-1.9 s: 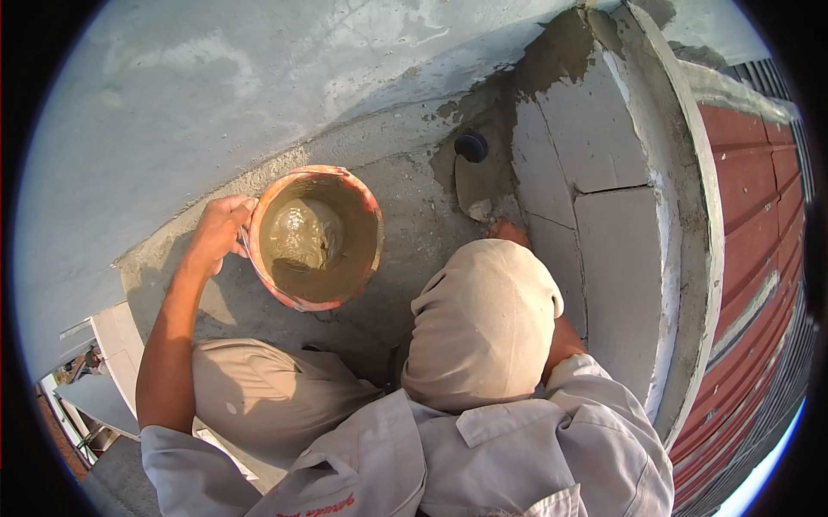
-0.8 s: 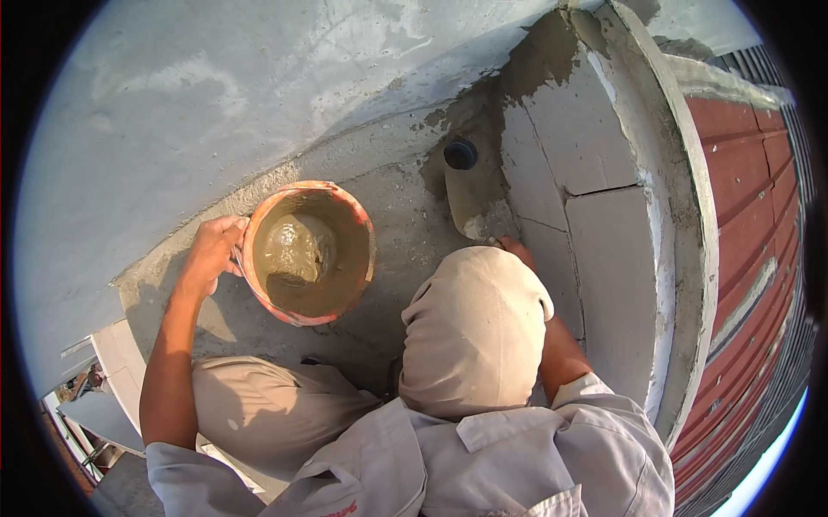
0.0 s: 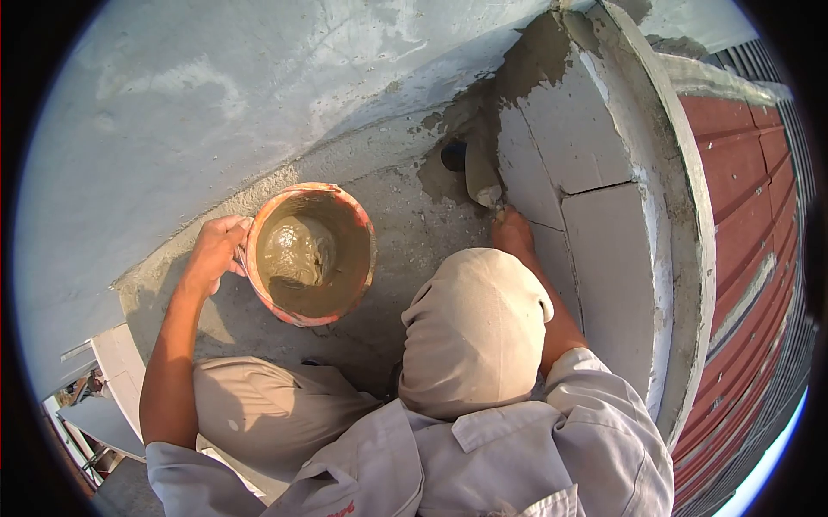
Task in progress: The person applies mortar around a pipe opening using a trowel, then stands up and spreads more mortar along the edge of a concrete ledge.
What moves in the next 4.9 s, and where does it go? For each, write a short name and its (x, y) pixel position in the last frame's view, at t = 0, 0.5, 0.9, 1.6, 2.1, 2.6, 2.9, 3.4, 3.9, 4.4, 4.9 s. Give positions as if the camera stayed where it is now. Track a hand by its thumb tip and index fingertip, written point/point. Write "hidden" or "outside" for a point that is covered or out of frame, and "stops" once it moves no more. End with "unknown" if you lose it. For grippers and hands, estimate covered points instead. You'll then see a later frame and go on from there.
pointed masonry trowel: (483, 177) (483, 179) (472, 198) (450, 221) (347, 253) (340, 272) (395, 244) (463, 196) (463, 200) (476, 213) (472, 213)
left hand: (245, 222)/(254, 237) (245, 221)/(254, 237) (244, 219)/(253, 236) (246, 221)/(254, 236) (262, 223)/(267, 237) (262, 224)/(269, 241) (244, 226)/(250, 243) (241, 229)/(231, 224) (242, 229)/(241, 236) (245, 233)/(240, 230) (245, 232)/(238, 226)
right hand: (498, 221)/(505, 215) (494, 222)/(504, 215) (496, 234)/(501, 231) (490, 253)/(497, 244) (394, 226)/(396, 216) (387, 266)/(378, 254) (440, 268)/(445, 260) (493, 233)/(499, 226) (493, 242)/(500, 222) (500, 257)/(507, 242) (481, 259)/(492, 252)

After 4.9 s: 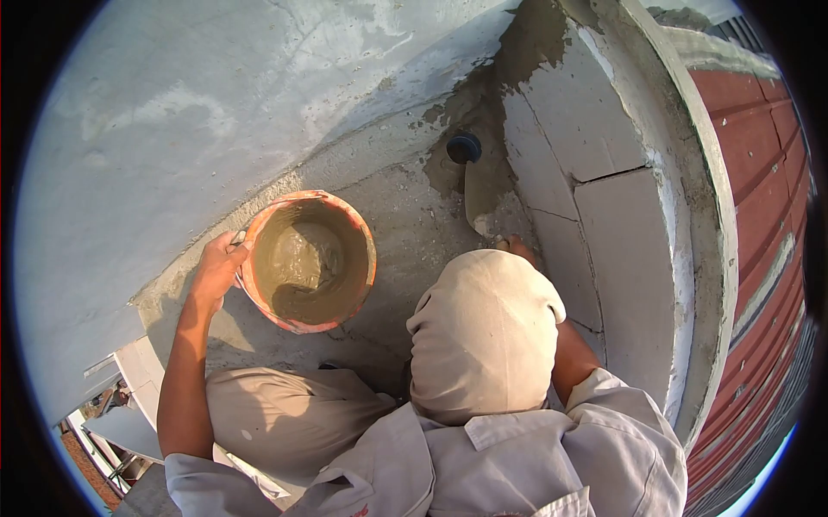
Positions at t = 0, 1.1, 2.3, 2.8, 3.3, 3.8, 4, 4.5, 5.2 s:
pointed masonry trowel: (481, 207) (505, 208) (444, 206) (467, 193) (500, 193) (490, 151) (490, 152) (477, 160) (487, 196)
right hand: (494, 254)/(505, 246) (504, 259)/(520, 247) (462, 248)/(472, 235) (480, 243)/(491, 227) (523, 245)/(534, 228) (523, 163)/(536, 169) (522, 162)/(538, 172) (490, 175)/(491, 187) (498, 240)/(504, 238)

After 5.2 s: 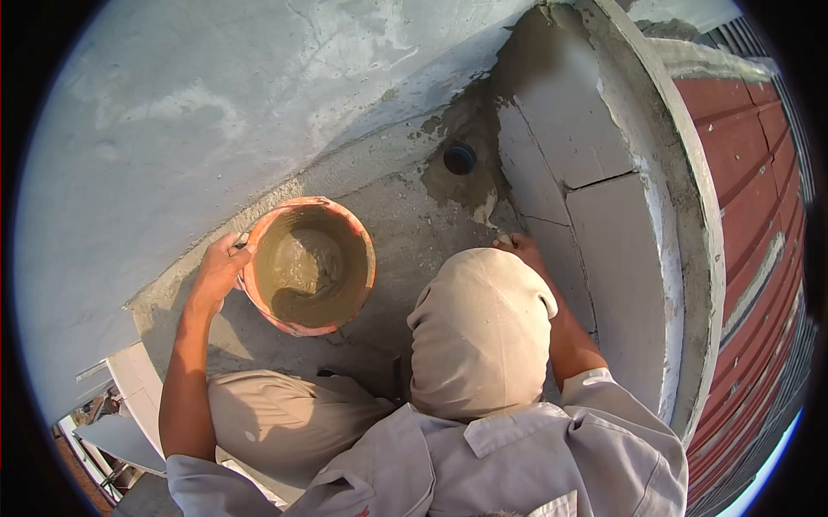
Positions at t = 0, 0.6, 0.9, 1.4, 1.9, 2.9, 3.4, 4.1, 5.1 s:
pointed masonry trowel: (483, 204) (489, 184) (485, 178) (480, 174) (483, 176) (489, 182) (494, 194) (502, 176) (485, 147)
right hand: (494, 245)/(499, 244) (496, 222)/(503, 218) (489, 213)/(496, 209) (489, 212)/(493, 207) (492, 213)/(498, 209) (499, 217)/(503, 215) (507, 229)/(511, 224) (500, 216)/(510, 209) (517, 166)/(516, 164)

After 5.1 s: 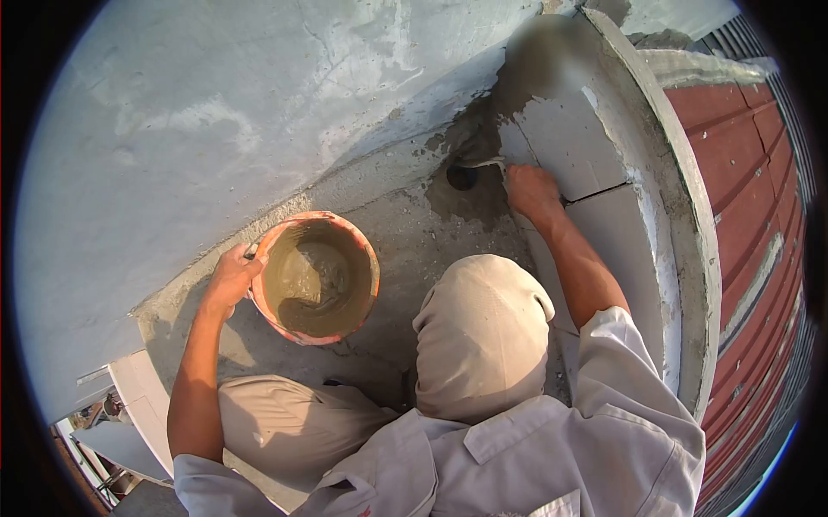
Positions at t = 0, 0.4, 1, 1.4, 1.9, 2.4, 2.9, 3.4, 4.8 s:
orange mortar bucket: (314, 278) (314, 279) (315, 279) (316, 279) (314, 280) (315, 279) (316, 278) (315, 277) (345, 274)
pointed masonry trowel: (486, 163) (482, 140) (478, 151) (467, 150) (459, 153) (483, 180) (503, 231) (506, 236) (381, 280)
left hand: (264, 260)/(244, 247) (265, 261)/(248, 247) (265, 262)/(248, 247) (266, 262)/(254, 250) (265, 263)/(248, 247) (265, 262)/(248, 246) (265, 259)/(245, 245) (263, 258)/(244, 245) (295, 252)/(299, 263)
right hand: (517, 181)/(516, 179) (509, 146)/(505, 142) (507, 153)/(506, 154) (494, 147)/(495, 151) (489, 152)/(490, 155) (520, 209)/(522, 196) (517, 261)/(522, 265) (522, 268)/(525, 270) (441, 294)/(440, 283)

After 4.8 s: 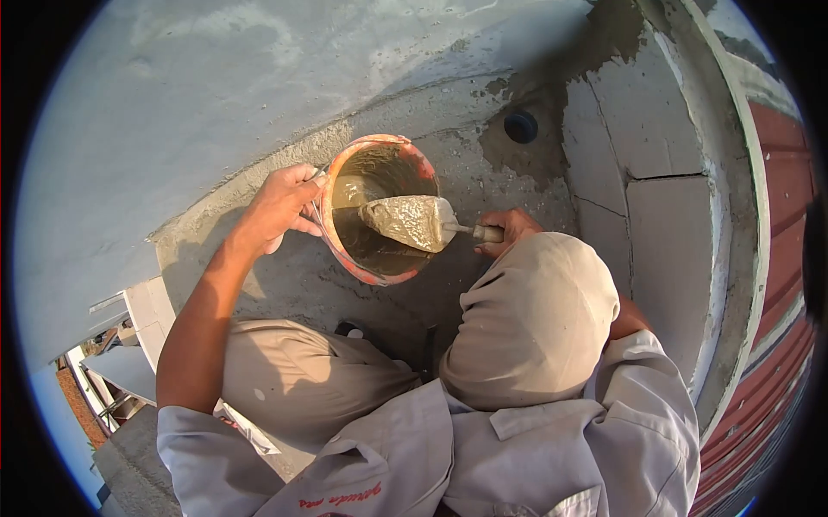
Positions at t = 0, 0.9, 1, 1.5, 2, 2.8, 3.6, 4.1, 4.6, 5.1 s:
pointed masonry trowel: (420, 222) (559, 204) (560, 205) (559, 211) (569, 190) (559, 194) (535, 199) (553, 200) (560, 210) (395, 194)
left hand: (326, 177)/(329, 191) (311, 176)/(310, 191) (313, 175)/(312, 190) (310, 178)/(308, 191) (310, 179)/(308, 191) (312, 178)/(309, 191) (306, 181)/(303, 190) (306, 182)/(303, 190) (305, 179)/(307, 190) (333, 183)/(334, 196)
right hand: (484, 248)/(484, 237) (558, 247)/(563, 249) (553, 247)/(559, 250) (549, 265)/(559, 262) (557, 229)/(564, 229) (558, 233)/(564, 234) (552, 239)/(553, 245) (545, 238)/(553, 242) (541, 240)/(549, 237) (447, 198)/(439, 188)

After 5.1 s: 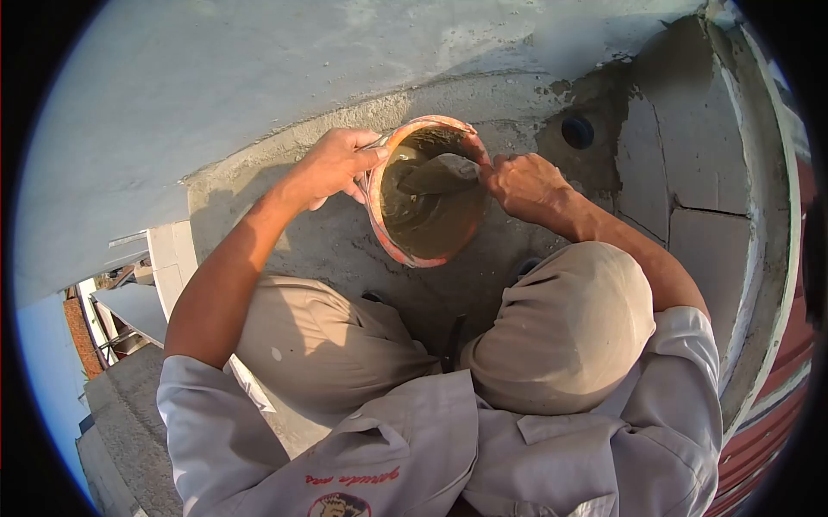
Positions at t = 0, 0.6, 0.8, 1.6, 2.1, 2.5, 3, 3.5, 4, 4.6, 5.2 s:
pointed masonry trowel: (448, 173) (442, 216) (497, 200) (626, 201) (617, 195) (628, 199) (624, 187) (602, 196) (584, 198) (573, 205) (574, 211)
right hand: (500, 187)/(492, 176) (499, 235)/(501, 226) (548, 246)/(552, 240) (605, 241)/(615, 241) (600, 226)/(611, 225) (601, 231)/(614, 233) (605, 232)/(616, 231) (597, 236)/(596, 239) (589, 242)/(588, 245) (582, 245)/(582, 247) (593, 256)/(586, 266)

